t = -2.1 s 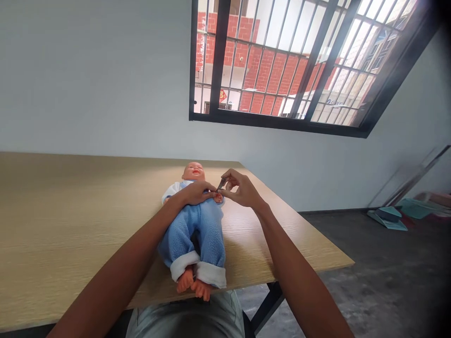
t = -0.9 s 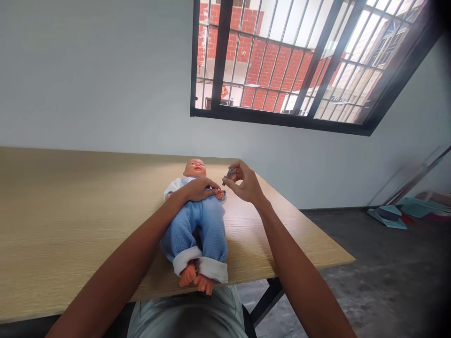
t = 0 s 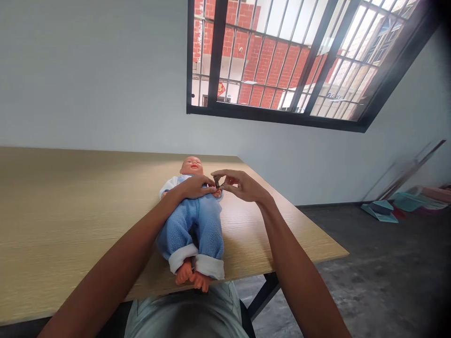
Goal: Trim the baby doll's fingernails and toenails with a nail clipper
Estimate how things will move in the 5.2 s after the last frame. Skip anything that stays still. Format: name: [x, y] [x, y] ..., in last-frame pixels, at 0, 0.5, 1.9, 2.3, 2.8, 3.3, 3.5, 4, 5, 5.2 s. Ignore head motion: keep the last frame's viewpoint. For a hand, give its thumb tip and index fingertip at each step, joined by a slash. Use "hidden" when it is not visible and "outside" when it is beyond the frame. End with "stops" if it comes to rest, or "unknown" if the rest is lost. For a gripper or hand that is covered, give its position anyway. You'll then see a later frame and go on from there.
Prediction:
metal nail clipper: [217, 181] [215, 184] [214, 186] [216, 191] [216, 190] [223, 172] [228, 173] [215, 175] [213, 184] [211, 184]
right hand: [221, 186]/[211, 176] [219, 187]/[208, 181] [219, 190]/[208, 183] [218, 194]/[207, 189] [217, 197]/[206, 192] [221, 175]/[224, 164] [221, 176]/[229, 167] [219, 181]/[211, 170] [218, 187]/[204, 179] [217, 188]/[204, 182]

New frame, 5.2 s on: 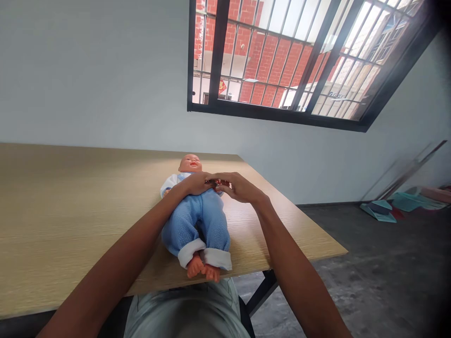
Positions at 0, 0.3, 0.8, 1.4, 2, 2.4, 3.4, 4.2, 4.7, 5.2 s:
metal nail clipper: [212, 182] [213, 184] [223, 172] [228, 181] [226, 182] [226, 182] [220, 240] [216, 254] [212, 257] [218, 260]
left hand: [219, 186]/[217, 184] [219, 187]/[218, 185] [220, 184]/[215, 185] [220, 183]/[218, 184] [218, 182]/[219, 186] [217, 183]/[219, 185] [197, 267]/[208, 250] [196, 267]/[206, 248] [193, 266]/[203, 247] [194, 267]/[200, 252]
right hand: [218, 186]/[205, 180] [216, 188]/[205, 183] [216, 179]/[222, 167] [218, 183]/[229, 178] [218, 184]/[224, 180] [218, 184]/[225, 179] [219, 248]/[223, 227] [227, 259]/[226, 226] [224, 265]/[228, 240] [229, 269]/[233, 241]

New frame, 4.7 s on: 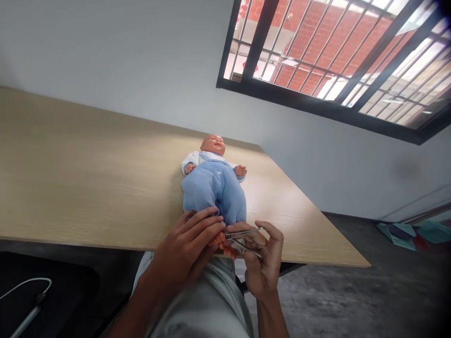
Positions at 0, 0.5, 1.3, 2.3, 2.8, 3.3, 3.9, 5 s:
metal nail clipper: [240, 238] [246, 242] [236, 269] [230, 276] [227, 279] [227, 282] [225, 284] [223, 285]
left hand: [215, 242]/[227, 227] [216, 243]/[225, 230] [216, 244]/[225, 234] [215, 246]/[222, 234] [216, 246]/[222, 236] [217, 246]/[222, 236] [216, 248]/[221, 239] [216, 249]/[223, 240]
right hand: [252, 249]/[258, 226] [258, 254]/[264, 228] [233, 267]/[238, 278] [230, 273]/[231, 290] [226, 272]/[230, 293] [227, 271]/[227, 292] [228, 273]/[225, 294] [227, 276]/[225, 286]

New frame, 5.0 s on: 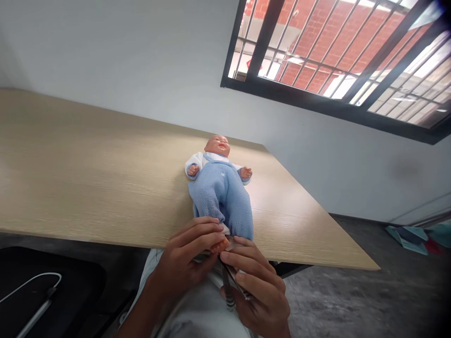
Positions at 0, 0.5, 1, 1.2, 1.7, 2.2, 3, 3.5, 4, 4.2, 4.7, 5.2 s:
metal nail clipper: [229, 284] [225, 284] [222, 283] [222, 284] [221, 286] [219, 287] [275, 273] [261, 288] [253, 295] [249, 298] [261, 283] [248, 293]
left hand: [222, 248]/[229, 239] [220, 247]/[228, 240] [221, 249]/[227, 239] [221, 250]/[227, 239] [221, 250]/[226, 239] [221, 251]/[227, 238] [228, 257]/[229, 255] [231, 254]/[228, 251] stops
right hand: [233, 275]/[231, 285] [230, 272]/[224, 289] [226, 272]/[221, 290] [226, 273]/[221, 290] [225, 272]/[220, 289] [224, 272]/[217, 290] [267, 275]/[298, 264] [249, 291]/[277, 279] unknown

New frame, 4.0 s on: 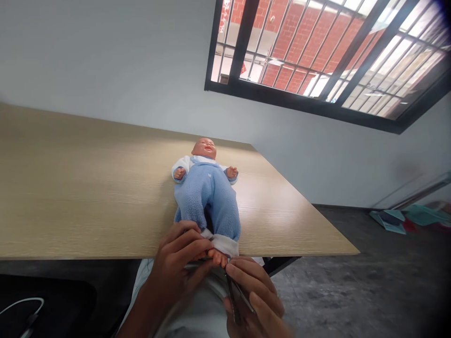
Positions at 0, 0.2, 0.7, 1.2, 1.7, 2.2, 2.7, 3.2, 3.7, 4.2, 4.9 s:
metal nail clipper: [236, 292] [233, 296] [241, 279] [230, 291] [232, 283] [228, 281] [212, 282] [215, 298] [203, 295] [210, 287] [215, 251]

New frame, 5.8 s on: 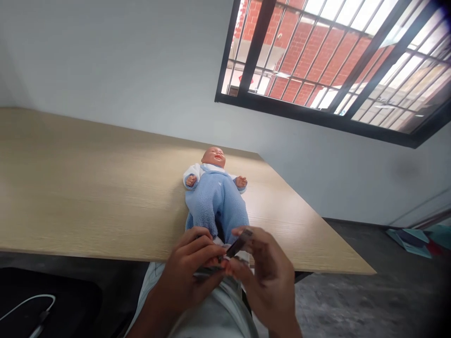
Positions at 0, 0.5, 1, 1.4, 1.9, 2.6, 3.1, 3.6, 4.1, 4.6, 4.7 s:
metal nail clipper: [237, 245] [200, 174] [208, 169] [206, 166] [206, 168] [205, 167] [204, 169] [206, 166] [203, 170] [201, 176] [201, 176]
left hand: [226, 267]/[228, 254] [226, 266]/[233, 260] [204, 219]/[210, 211] [193, 187]/[193, 182] [200, 178]/[194, 179] stops
right hand: [233, 253]/[236, 237] [206, 164]/[201, 165] [210, 163]/[201, 160] [204, 168]/[205, 158] [205, 169]/[208, 160] [204, 176]/[208, 164] [204, 176]/[202, 169] [207, 175]/[204, 163] [206, 176]/[199, 168] [204, 180]/[195, 174] [205, 179]/[196, 173]

